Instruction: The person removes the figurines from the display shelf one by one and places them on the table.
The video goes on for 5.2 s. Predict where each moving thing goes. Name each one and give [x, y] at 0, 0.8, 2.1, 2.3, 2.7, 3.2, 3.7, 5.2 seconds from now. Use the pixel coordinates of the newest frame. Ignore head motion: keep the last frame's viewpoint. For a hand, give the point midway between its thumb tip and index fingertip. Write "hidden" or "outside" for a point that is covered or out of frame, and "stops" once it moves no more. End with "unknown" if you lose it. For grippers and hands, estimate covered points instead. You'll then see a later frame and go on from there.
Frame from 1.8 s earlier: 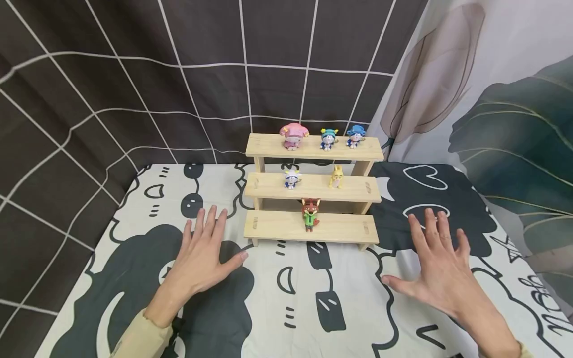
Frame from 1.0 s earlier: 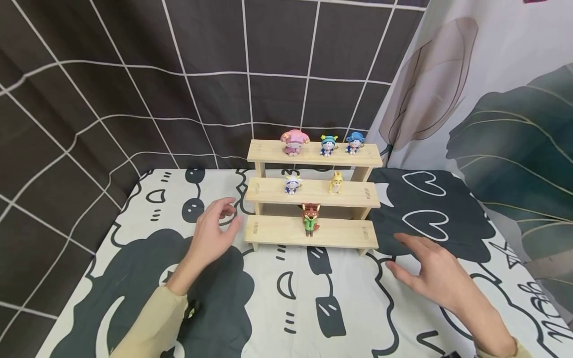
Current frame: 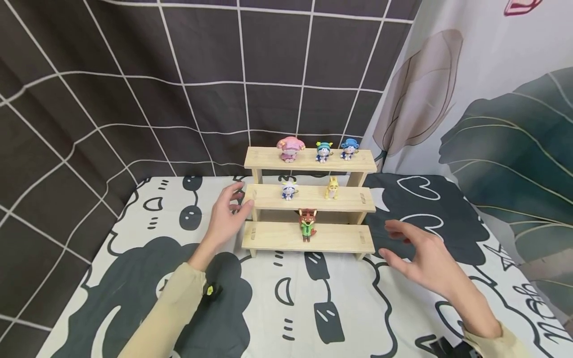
right hand: [389, 240] [389, 235] [377, 168] [375, 162] [372, 152] [365, 147] [361, 146] [356, 148]

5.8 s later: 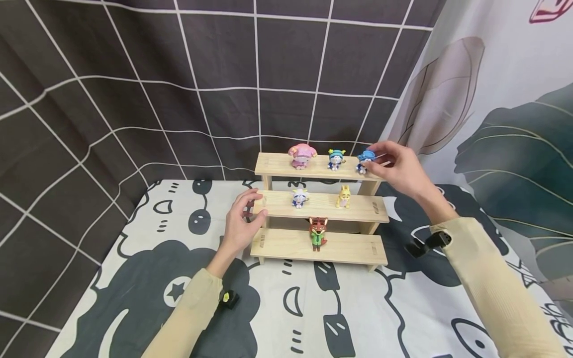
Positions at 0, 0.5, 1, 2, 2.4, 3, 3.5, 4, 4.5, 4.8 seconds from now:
blue-hatted figurine: [365, 161] [367, 169] [364, 179] [349, 205] [344, 214] [333, 231] [318, 248] [304, 258] [289, 269] [280, 277]
right hand: [372, 159] [373, 167] [369, 180] [355, 206] [350, 216] [339, 234] [322, 250] [308, 260] [293, 273] [284, 280]

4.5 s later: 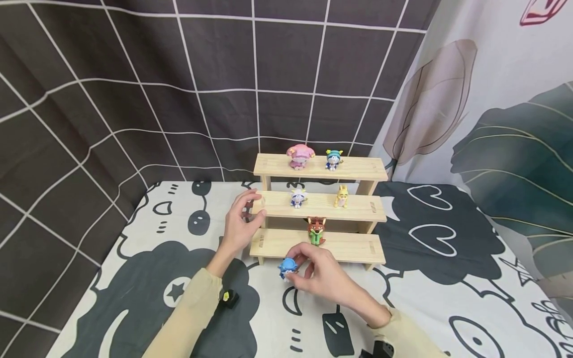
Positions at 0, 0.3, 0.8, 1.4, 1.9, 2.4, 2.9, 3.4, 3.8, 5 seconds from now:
blue-hatted figurine: [287, 267] [279, 276] [268, 286] [261, 288] stops
right hand: [291, 271] [283, 279] [270, 290] [263, 291] [262, 293] [263, 294] [267, 286] [285, 267] [304, 254] [354, 193]

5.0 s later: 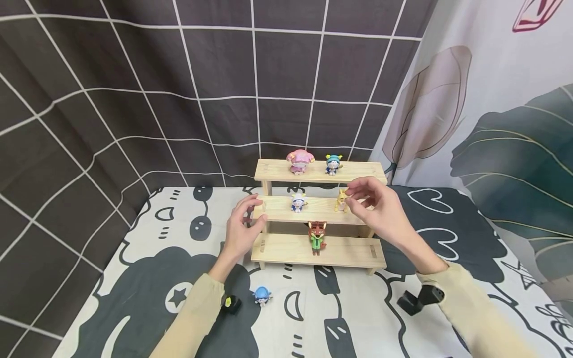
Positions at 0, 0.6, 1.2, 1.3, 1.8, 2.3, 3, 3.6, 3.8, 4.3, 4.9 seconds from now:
right hand: [353, 196] [355, 184] [355, 173] [355, 171] [351, 165] [346, 162] [339, 162] [339, 163] [340, 163] [342, 166] [343, 174]

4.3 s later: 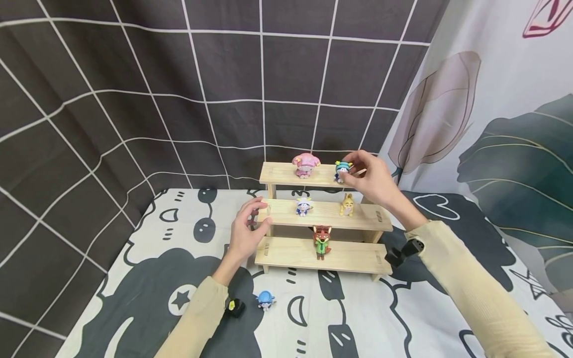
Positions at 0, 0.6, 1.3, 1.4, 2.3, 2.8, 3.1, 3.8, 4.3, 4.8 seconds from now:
teal-hatted figurine with yellow tips: [342, 171] [343, 178] [340, 189] [339, 191] [334, 209] [331, 220] [329, 228] [322, 245] [314, 257] [308, 268]
right hand: [348, 170] [348, 177] [345, 188] [344, 190] [338, 210] [336, 220] [334, 229] [325, 246] [318, 258] [311, 270]

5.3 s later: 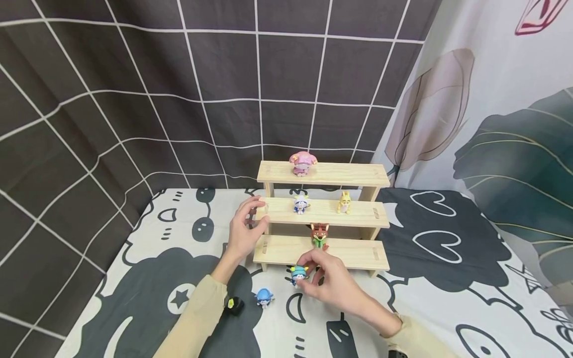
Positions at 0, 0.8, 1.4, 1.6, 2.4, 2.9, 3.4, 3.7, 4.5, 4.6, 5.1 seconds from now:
teal-hatted figurine with yellow tips: [299, 274] [292, 287] [290, 292] [289, 294] [287, 297] stops
right hand: [302, 278] [295, 290] [291, 295] [291, 297] [289, 302] [288, 302] [289, 303] [291, 302] [305, 280] [306, 277] [315, 253]

